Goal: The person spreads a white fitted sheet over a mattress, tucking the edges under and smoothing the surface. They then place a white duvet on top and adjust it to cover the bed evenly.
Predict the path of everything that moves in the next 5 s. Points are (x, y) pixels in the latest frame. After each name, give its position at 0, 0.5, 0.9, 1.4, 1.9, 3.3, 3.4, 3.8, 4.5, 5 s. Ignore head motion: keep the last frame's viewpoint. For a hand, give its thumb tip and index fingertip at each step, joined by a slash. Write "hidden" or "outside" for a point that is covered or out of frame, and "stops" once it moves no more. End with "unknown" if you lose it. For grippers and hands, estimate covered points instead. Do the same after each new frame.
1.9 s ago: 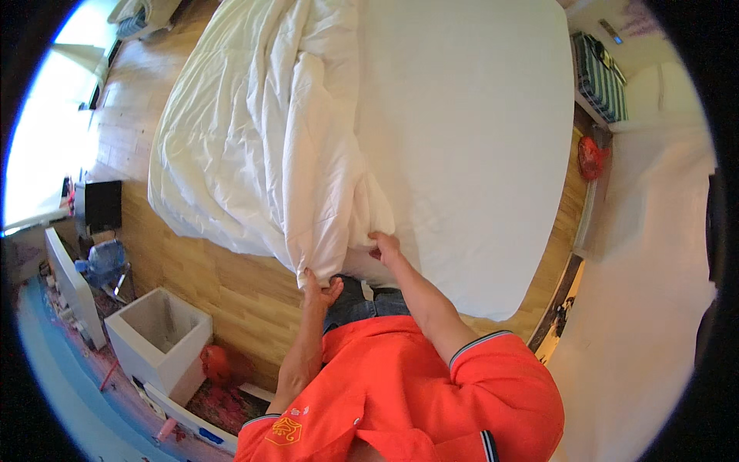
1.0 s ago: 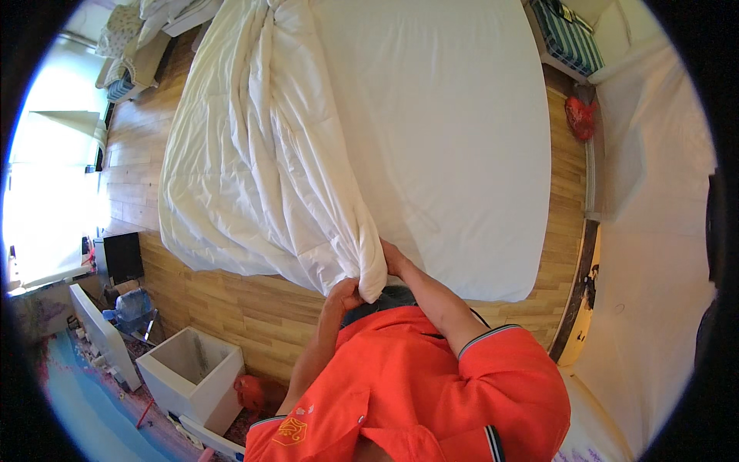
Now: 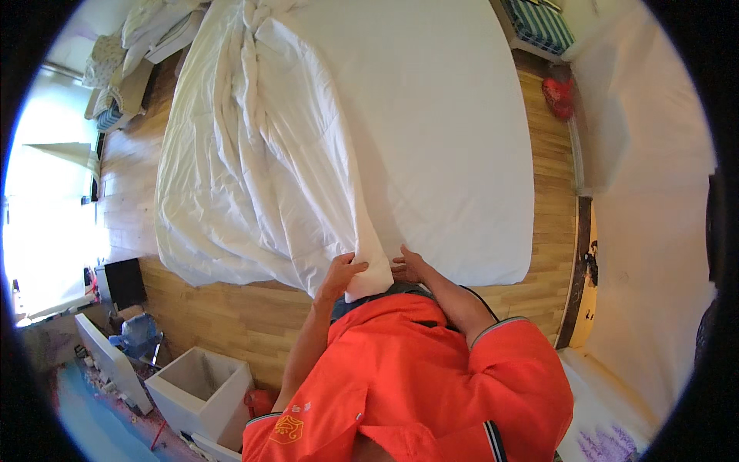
white duvet: (263, 159) (256, 161) (264, 161) (258, 156) (255, 158) (262, 170) (270, 170) (296, 166) (312, 182) (317, 178)
left hand: (365, 265)/(367, 260) (360, 263)/(361, 260) (382, 259)/(373, 250) (352, 246)/(352, 251) (341, 253)/(348, 255) (399, 261)/(393, 257) (402, 257)/(399, 253) (442, 259)/(446, 263) (435, 256)/(431, 260) (449, 251)/(444, 251)
right hand: (398, 245)/(388, 261) (383, 232)/(385, 241) (418, 237)/(420, 240) (370, 238)/(374, 249) (363, 221)/(362, 237) (388, 253)/(402, 259) (398, 247)/(409, 254) (421, 216)/(428, 220) (471, 239)/(473, 245) (464, 238)/(463, 250)

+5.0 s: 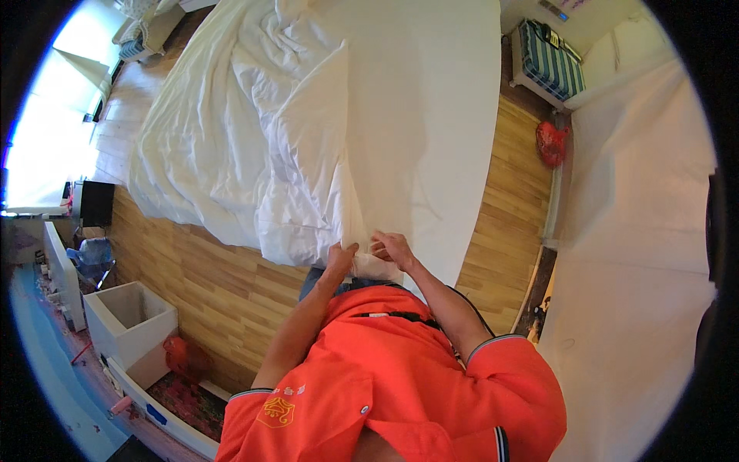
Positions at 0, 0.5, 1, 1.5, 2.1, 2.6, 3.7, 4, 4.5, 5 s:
white duvet: (254, 139) (252, 140) (249, 177) (270, 188) (319, 172) (340, 174) (332, 99) (335, 90) (353, 89) (359, 79)
left hand: (358, 243)/(357, 243) (364, 259)/(355, 263) (373, 283)/(363, 283) (383, 304)/(373, 296) (418, 261)/(411, 259) (447, 258)/(444, 261) (477, 182)/(475, 187) (464, 142)/(452, 146) (473, 126)/(472, 126) (469, 107)/(463, 110)
right hand: (374, 234)/(372, 247) (386, 217)/(389, 228) (367, 243)/(367, 246) (403, 263)/(410, 262) (427, 282)/(426, 279) (449, 252)/(448, 257) (436, 151)/(442, 159) (451, 149)/(457, 152) (481, 128)/(474, 131) (465, 110)/(468, 113)

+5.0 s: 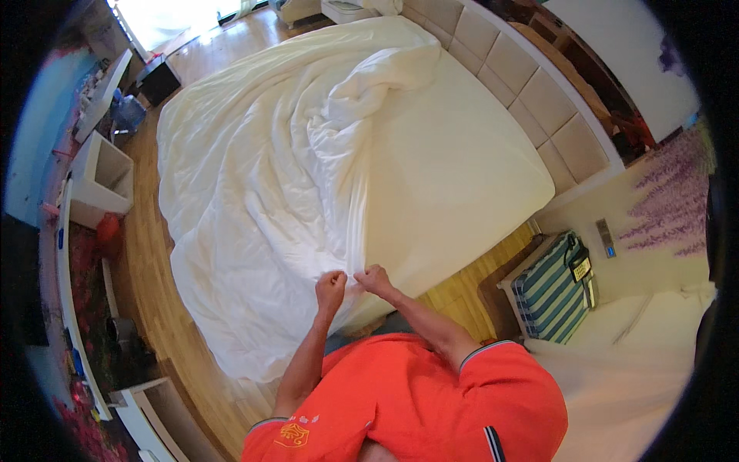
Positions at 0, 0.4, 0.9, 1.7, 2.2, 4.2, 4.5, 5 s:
white duvet: (275, 185) (296, 163) (296, 155) (334, 136) (354, 128) (414, 110) (417, 113) (450, 101)
left hand: (346, 276)/(344, 275) (375, 254)/(371, 254) (390, 247)/(382, 244) (430, 230)/(427, 225) (442, 183)/(430, 178) (487, 173)/(477, 173) (499, 189)/(495, 191) (532, 193)/(532, 194)
right hand: (354, 276)/(362, 280) (374, 270)/(373, 274) (391, 230)/(395, 235) (419, 202)/(420, 213) (437, 196)/(441, 205) (502, 189)/(502, 194) (512, 189)/(512, 195) (514, 156)/(504, 163)

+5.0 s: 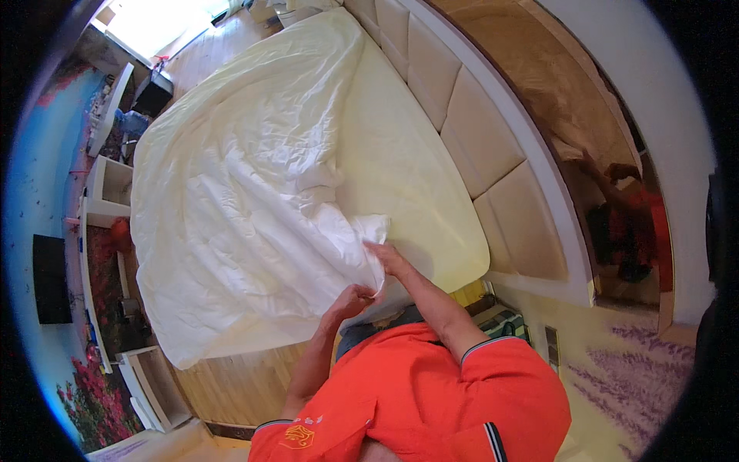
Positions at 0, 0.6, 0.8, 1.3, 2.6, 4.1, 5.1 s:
white duvet: (245, 191) (256, 187) (252, 188) (254, 182) (274, 156) (313, 147) (335, 145)
left hand: (374, 301)/(378, 300) (368, 259)/(364, 258) (371, 273)/(373, 269) (378, 257)/(377, 252) (379, 224)/(371, 227) (440, 225)/(437, 225) (440, 176)/(436, 177)
right hand: (370, 240)/(362, 244) (374, 275)/(374, 275) (395, 255)/(392, 253) (383, 250)/(385, 247) (391, 250)/(391, 254) (424, 170)/(429, 177) (453, 183)/(455, 179)

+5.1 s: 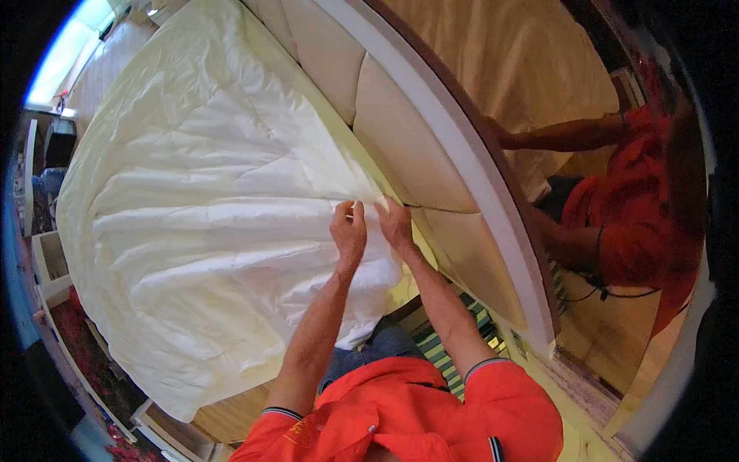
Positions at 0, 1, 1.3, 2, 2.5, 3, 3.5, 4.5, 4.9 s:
white duvet: (217, 202) (229, 197) (225, 201) (241, 218) (241, 228) (246, 238) (243, 266) (243, 263) (243, 260)
left hand: (359, 205)/(354, 203) (383, 183)/(374, 162) (394, 202)/(394, 184) (395, 251)/(396, 251) (403, 301)/(391, 287) (407, 279)/(411, 279) (319, 318)/(332, 319) (352, 297)/(349, 294) (358, 296)/(355, 293)
right hand: (377, 207)/(380, 197) (391, 240)/(397, 224) (402, 233)/(403, 235) (404, 262)/(398, 250) (416, 237)/(422, 244) (416, 290)/(417, 288) (429, 277)/(441, 275) (411, 285)/(423, 265) (398, 286)/(391, 282)

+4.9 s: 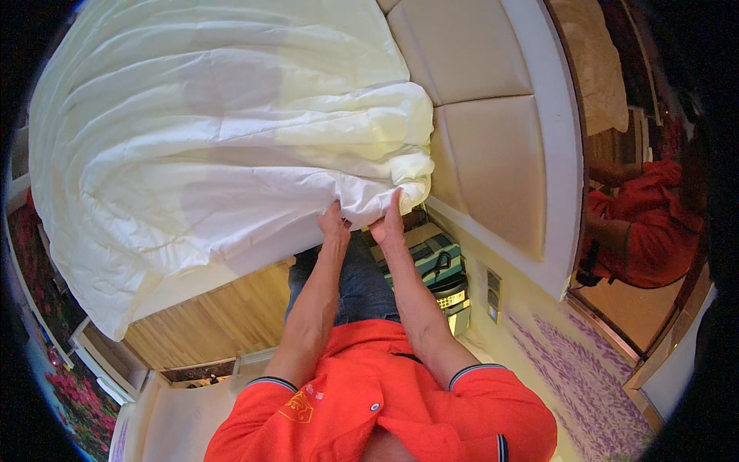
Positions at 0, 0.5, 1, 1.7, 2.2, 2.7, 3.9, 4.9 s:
white duvet: (217, 127) (216, 128) (225, 120) (220, 127) (206, 155) (182, 171) (137, 208) (144, 193)
left hand: (338, 198)/(334, 195) (366, 255)/(365, 255) (320, 238)/(328, 235) (311, 278)/(310, 275) (301, 263)/(310, 257) (279, 279)/(286, 279) (209, 280)/(215, 272) (195, 307)/(199, 308)
right hand: (389, 192)/(380, 189) (413, 208)/(412, 203) (413, 233)/(414, 236) (405, 239)/(400, 241) (352, 251)/(349, 249) (335, 255)/(308, 255) (253, 282)/(255, 277) (215, 269)/(216, 264)

